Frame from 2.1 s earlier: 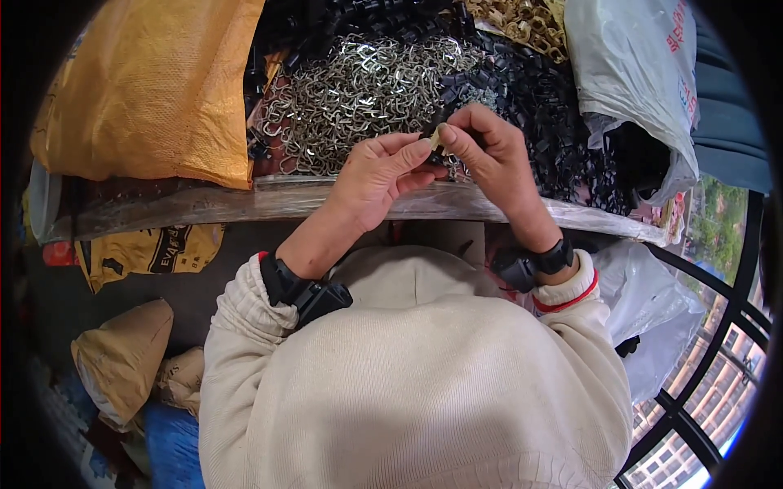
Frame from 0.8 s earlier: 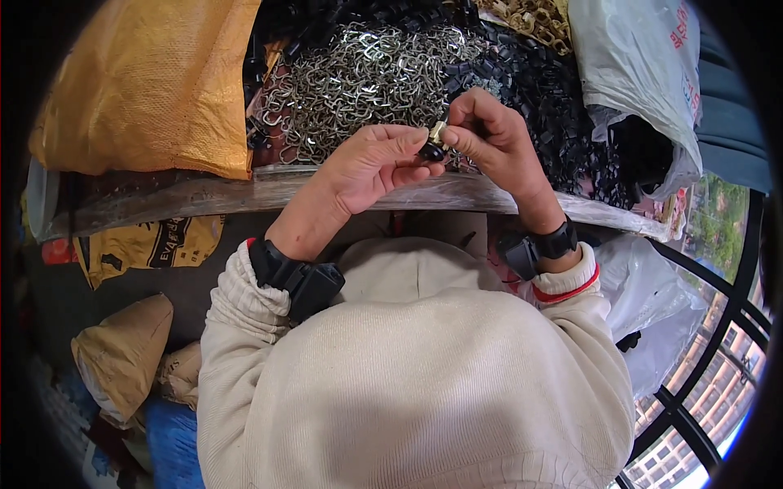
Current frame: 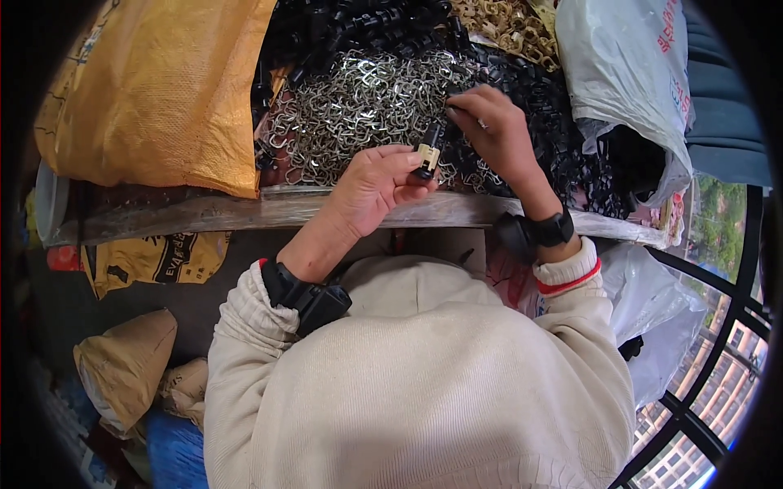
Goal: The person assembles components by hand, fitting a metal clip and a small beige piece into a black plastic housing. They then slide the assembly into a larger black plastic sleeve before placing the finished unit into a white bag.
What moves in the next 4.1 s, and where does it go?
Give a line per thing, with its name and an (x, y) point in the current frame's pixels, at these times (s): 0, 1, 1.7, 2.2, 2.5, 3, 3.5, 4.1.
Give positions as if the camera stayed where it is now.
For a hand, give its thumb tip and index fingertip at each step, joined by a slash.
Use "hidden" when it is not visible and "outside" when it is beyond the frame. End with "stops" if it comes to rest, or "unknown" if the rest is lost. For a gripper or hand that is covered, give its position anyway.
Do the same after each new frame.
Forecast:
black plastic housing: (429, 147) (435, 164) (424, 162) (425, 164) (425, 164) (434, 171) (470, 212) hidden
small beige piece: (428, 156) (426, 157) (419, 167) (422, 169) (423, 169) (432, 178) (472, 201) hidden
large black plastic sleeve: hidden hidden hidden hidden (640, 156) (572, 163) (510, 215) (496, 241)
left hand: (416, 155)/(428, 154) (417, 161)/(429, 166) (408, 156)/(421, 165) (412, 159)/(418, 149) (413, 161)/(417, 151) (421, 167)/(428, 161) (472, 207)/(477, 200) (476, 208)/(474, 196)
right hand: (461, 110)/(453, 97) (431, 175)/(440, 153) (622, 189)/(631, 190) (623, 164)/(637, 159) (653, 164)/(657, 152) (565, 170)/(577, 152) (495, 243)/(494, 195) (513, 286)/(464, 199)

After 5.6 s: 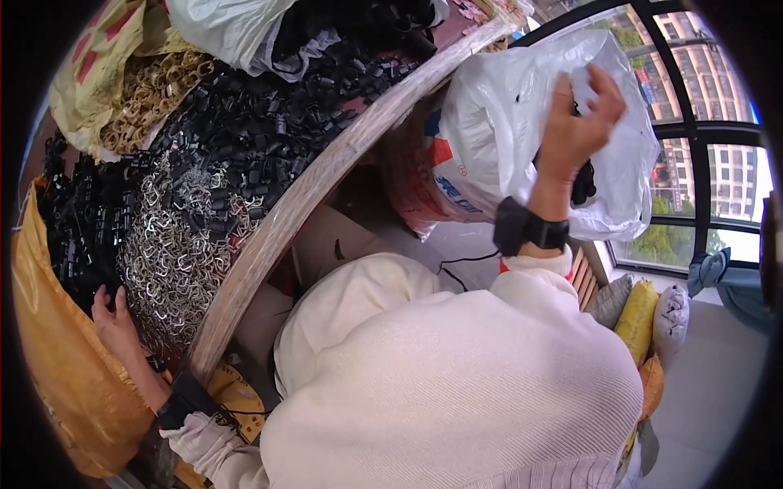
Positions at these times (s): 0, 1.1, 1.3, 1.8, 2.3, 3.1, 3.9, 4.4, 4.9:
black plastic housing: hidden (181, 302) (190, 306) (187, 306) (193, 282) (197, 260) (166, 285) (187, 293) (207, 288)
tiny metal spring: hidden hidden hidden hidden hidden (210, 241) hidden hidden (208, 262)
left hand: (117, 294)/(102, 291) (198, 316)/(181, 301) (211, 314)/(195, 296) (209, 306)/(195, 289) (211, 269)/(204, 268) (215, 251)/(208, 249) (176, 269)/(176, 262) (181, 305)/(185, 269) (219, 272)/(212, 268)
right hand: (554, 76)/(580, 67) (218, 205)/(214, 201) (217, 204)/(214, 199) (211, 206)/(209, 195) (213, 221)/(220, 226) (210, 235)/(220, 237) (234, 176)/(231, 172) (227, 219)/(221, 216) (206, 262)/(203, 252)

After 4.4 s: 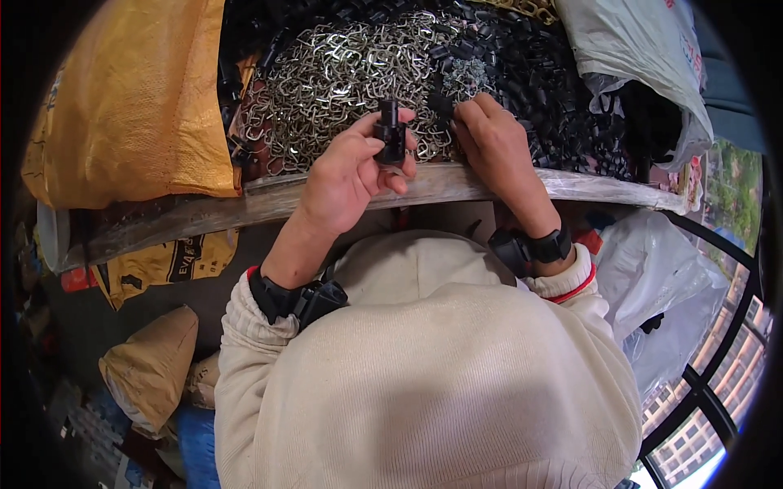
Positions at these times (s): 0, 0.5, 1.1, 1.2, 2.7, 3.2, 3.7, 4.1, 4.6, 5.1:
black plastic housing: (390, 133) (407, 152) (402, 140) (404, 141) (441, 150) (386, 136) (399, 126) (414, 127) (409, 121) (417, 128)
left hand: (377, 136)/(410, 114) (439, 156)/(434, 145) (437, 140)/(434, 137) (436, 141)/(433, 138) (420, 156)/(440, 144) (363, 148)/(386, 140) (378, 132)/(393, 123) (393, 133)/(411, 123) (386, 133)/(398, 119) (400, 137)/(410, 125)
right hand: (462, 122)/(463, 116) (448, 138)/(443, 126) (455, 131)/(446, 126) (455, 137)/(446, 135) (438, 157)/(429, 109) (430, 130)/(429, 120) (445, 116)/(437, 113) (433, 136)/(427, 127) (436, 136)/(445, 131) (450, 136)/(454, 136)

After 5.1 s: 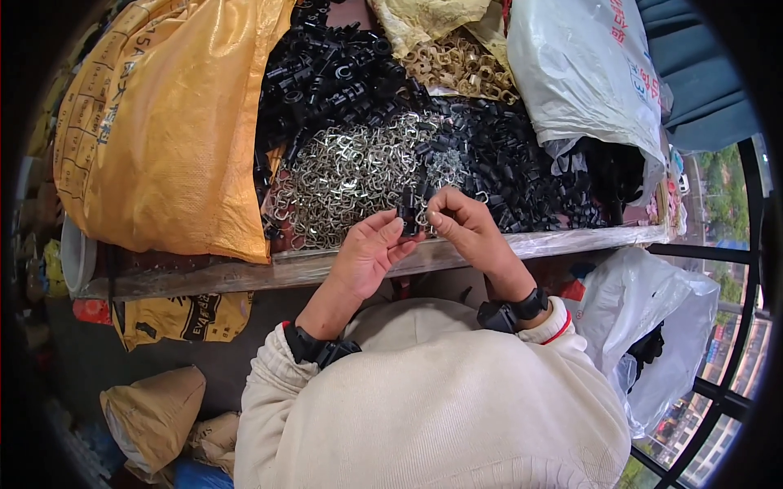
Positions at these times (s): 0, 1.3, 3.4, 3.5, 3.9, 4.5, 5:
black plastic housing: (407, 213) (395, 219) (411, 202) (411, 202) (411, 219) (460, 244) (445, 229)
small beige piece: hidden hidden (412, 213) (412, 213) (413, 223) (454, 239) (445, 237)
left hand: (394, 221)/(402, 211) (385, 227)/(395, 216) (403, 218)/(403, 205) (404, 219)/(403, 206) (409, 226)/(409, 213) (446, 241)/(456, 241) (437, 229)/(444, 225)
right hand: (431, 217)/(435, 217) (451, 81)/(453, 73) (432, 217)/(432, 229) (432, 216)/(432, 228) (425, 232)/(432, 229) (473, 239)/(483, 224) (595, 186)/(610, 183)

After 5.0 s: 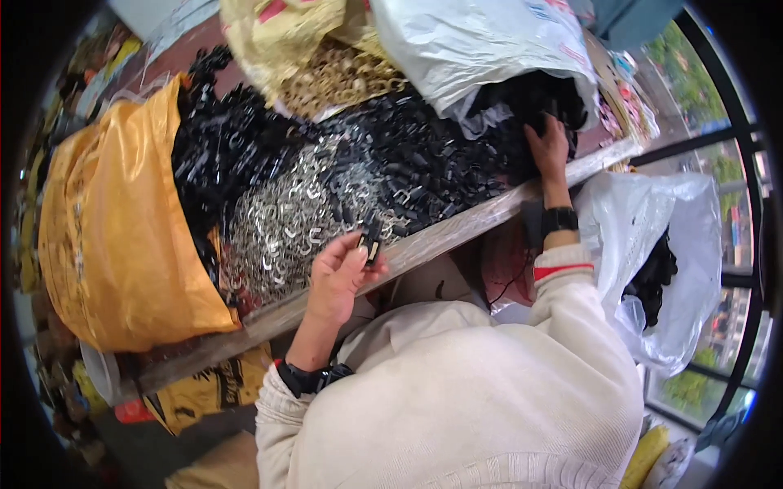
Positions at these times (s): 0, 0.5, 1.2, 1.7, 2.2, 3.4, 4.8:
black plastic housing: (369, 243) (350, 258) (347, 266) hidden hidden hidden hidden
small beige piece: (372, 251) (347, 254) (346, 260) hidden hidden hidden hidden
large black plastic sleeve: (537, 122) (388, 246) (381, 261) (381, 264) (405, 285) (456, 285) hidden
left hand: (359, 248)/(369, 239) (346, 258)/(354, 248) (346, 263)/(353, 255) (352, 261)/(361, 256) (379, 270)/(378, 243) (436, 212)/(442, 180) (207, 202)/(194, 191)
right hand: (532, 126)/(548, 116) (398, 256)/(374, 232) (384, 277)/(368, 249) (381, 284)/(369, 252) (408, 322)/(357, 273) (490, 277)/(433, 241) (369, 219)/(365, 215)

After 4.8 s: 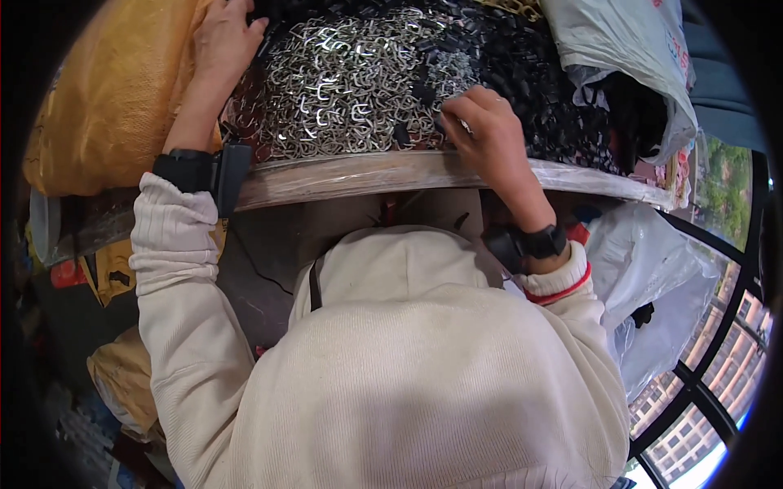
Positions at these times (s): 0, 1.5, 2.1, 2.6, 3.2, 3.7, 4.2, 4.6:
black plastic housing: hidden hidden hidden (302, 27) (406, 133) (407, 152) (346, 127) (340, 120)
left hand: (259, 14)/outside (415, 127)/(412, 126) (368, 75)/(354, 71) (302, 25)/(282, 17) (394, 132)/(413, 125) (400, 156)/(420, 150) (333, 141)/(353, 132) (324, 136)/(344, 124)
right hand: (454, 114)/(453, 107) (432, 115)/(421, 103) (427, 117)/(423, 122) (438, 113)/(438, 120) (427, 152)/(425, 141) (421, 166)/(420, 156) (396, 126)/(394, 118) (386, 124)/(389, 114)

